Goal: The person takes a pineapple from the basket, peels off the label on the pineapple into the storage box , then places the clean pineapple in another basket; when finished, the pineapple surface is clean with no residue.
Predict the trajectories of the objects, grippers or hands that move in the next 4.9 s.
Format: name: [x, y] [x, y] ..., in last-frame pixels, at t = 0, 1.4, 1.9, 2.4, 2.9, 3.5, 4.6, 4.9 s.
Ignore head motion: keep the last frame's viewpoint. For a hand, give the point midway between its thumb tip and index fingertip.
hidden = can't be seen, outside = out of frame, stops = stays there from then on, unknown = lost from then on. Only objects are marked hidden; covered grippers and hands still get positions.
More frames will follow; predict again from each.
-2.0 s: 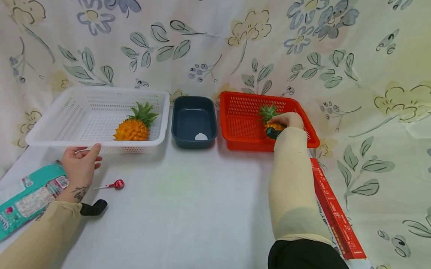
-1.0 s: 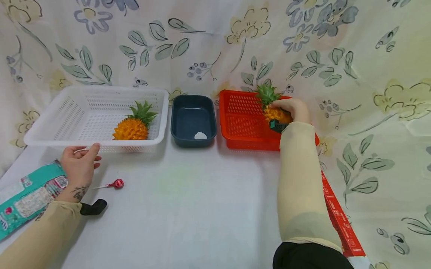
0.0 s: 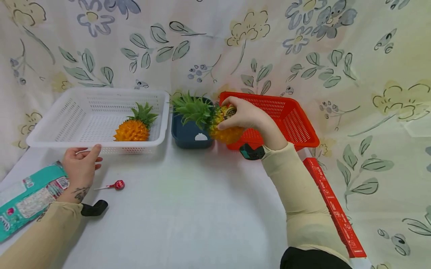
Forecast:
pineapple with green crown: [221, 123] [197, 176] [197, 176] [197, 174] [197, 174] [198, 168] [197, 160] [197, 161]
round sticker label: [229, 111] [201, 169] [201, 168] [205, 166] [206, 166] [207, 160] [205, 152] [204, 152]
left hand: [90, 147] [89, 148] [151, 164] [167, 176] [167, 177] [169, 168] [169, 160] [169, 160]
right hand: [220, 116] [193, 174] [193, 170] [197, 165] [210, 172] [209, 166] [211, 146] [209, 148]

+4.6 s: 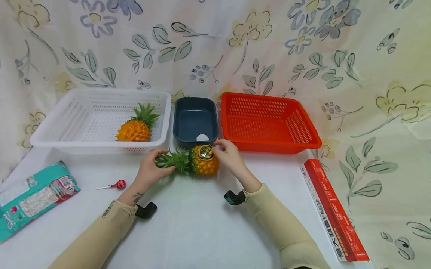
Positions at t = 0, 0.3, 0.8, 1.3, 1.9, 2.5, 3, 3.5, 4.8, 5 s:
round sticker label: [206, 152] [205, 153] [206, 152] [205, 156] [195, 135] [193, 102] [204, 132] stops
right hand: [212, 147] [211, 148] [211, 148] [209, 157] [199, 139] [195, 105] [194, 110] [216, 107] [246, 145] [246, 144]

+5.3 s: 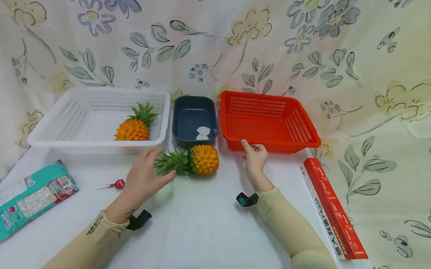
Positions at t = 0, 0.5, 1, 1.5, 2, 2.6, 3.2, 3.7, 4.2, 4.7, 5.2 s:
pineapple with green crown: [198, 161] [199, 160] [199, 160] [200, 175] [190, 184] [191, 181] [186, 180] [182, 183] [183, 165] [136, 102] [93, 103]
left hand: [168, 162] [207, 155] [212, 163] [208, 181] [196, 194] [199, 175] [189, 180] [186, 185] [183, 169] [133, 105] [95, 102]

